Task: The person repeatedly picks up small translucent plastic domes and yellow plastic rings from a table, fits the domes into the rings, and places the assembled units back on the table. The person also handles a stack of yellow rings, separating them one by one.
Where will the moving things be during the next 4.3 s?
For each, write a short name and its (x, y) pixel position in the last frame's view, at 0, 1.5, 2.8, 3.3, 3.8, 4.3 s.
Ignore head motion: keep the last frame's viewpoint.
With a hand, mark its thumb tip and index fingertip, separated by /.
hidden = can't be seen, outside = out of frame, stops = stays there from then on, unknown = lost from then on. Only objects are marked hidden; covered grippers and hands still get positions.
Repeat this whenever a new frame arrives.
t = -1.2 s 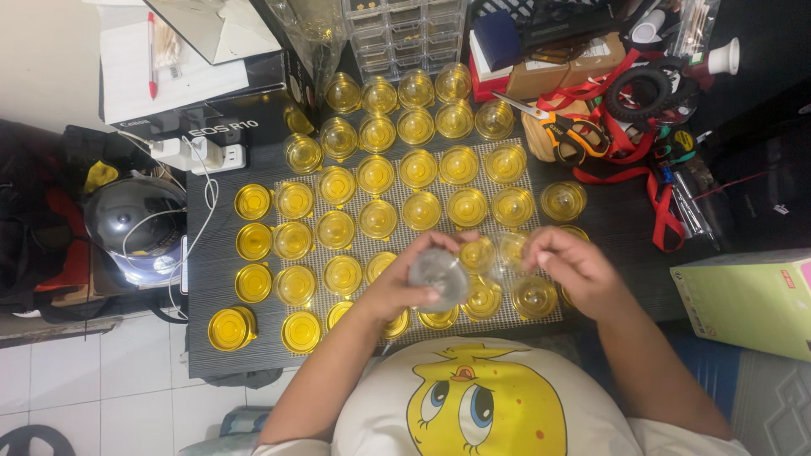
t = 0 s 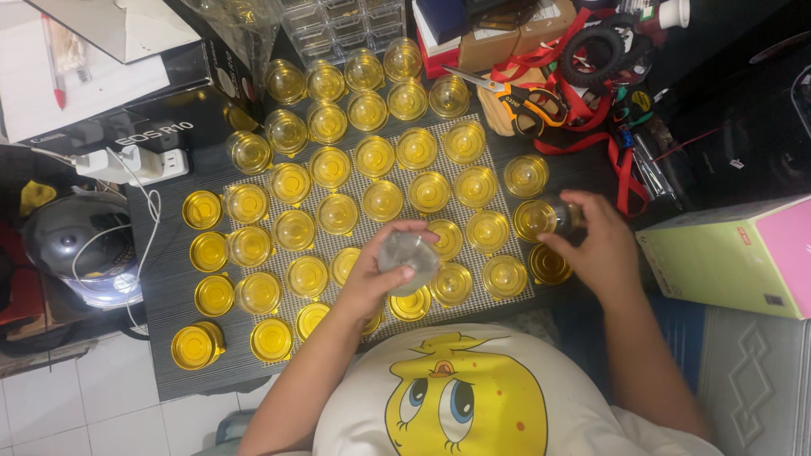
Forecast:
stack of clear plastic domes: (408, 261) (429, 276) (439, 294) (421, 274) (416, 276) (416, 269)
clear plastic dome: (556, 219) (536, 221) stops
clear plastic dome: hidden hidden (506, 257) (557, 264) (553, 264) (549, 264)
left hand: (412, 272)/(421, 227) (444, 276)/(455, 250) (435, 322)/(477, 255) (422, 300)/(444, 240) (417, 299)/(437, 242) (424, 280)/(434, 239)
right hand: (541, 237)/(565, 196) (461, 286)/(460, 282) (493, 280)/(502, 228) (547, 289)/(565, 247) (548, 289)/(564, 246) (537, 281)/(558, 238)

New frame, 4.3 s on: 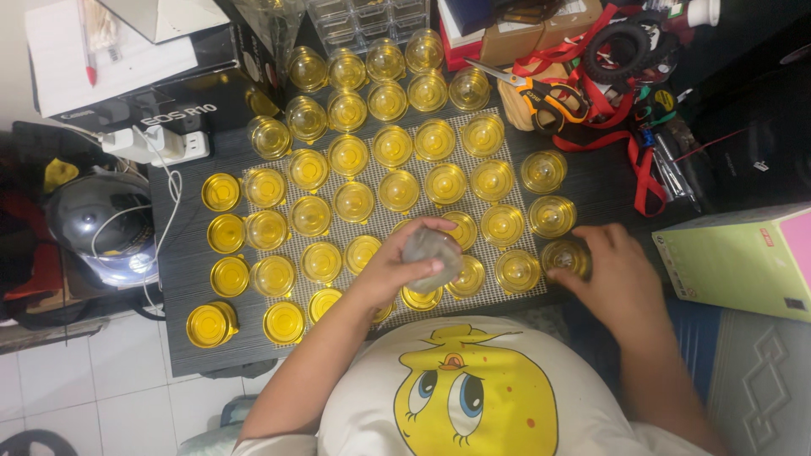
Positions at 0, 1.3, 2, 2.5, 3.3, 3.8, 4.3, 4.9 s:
stack of clear plastic domes: (432, 258) (440, 269) (416, 278) (414, 270) (404, 261) (399, 259) (378, 258) (343, 262)
clear plastic dome: hidden hidden (489, 251) (518, 260) (520, 275) (528, 250) (468, 276) (422, 285)
left hand: (439, 269)/(451, 229) (449, 278)/(467, 246) (397, 293)/(461, 250) (405, 288)/(444, 232) (403, 271)/(423, 224) (399, 272)/(418, 223) (377, 267)/(396, 219) (339, 271)/(356, 221)
right hand: (551, 277)/(575, 235) (472, 289)/(471, 280) (514, 240)/(492, 214) (522, 283)/(521, 232) (521, 302)/(513, 261) (530, 274)/(537, 225) (471, 304)/(460, 266) (437, 310)/(424, 268)

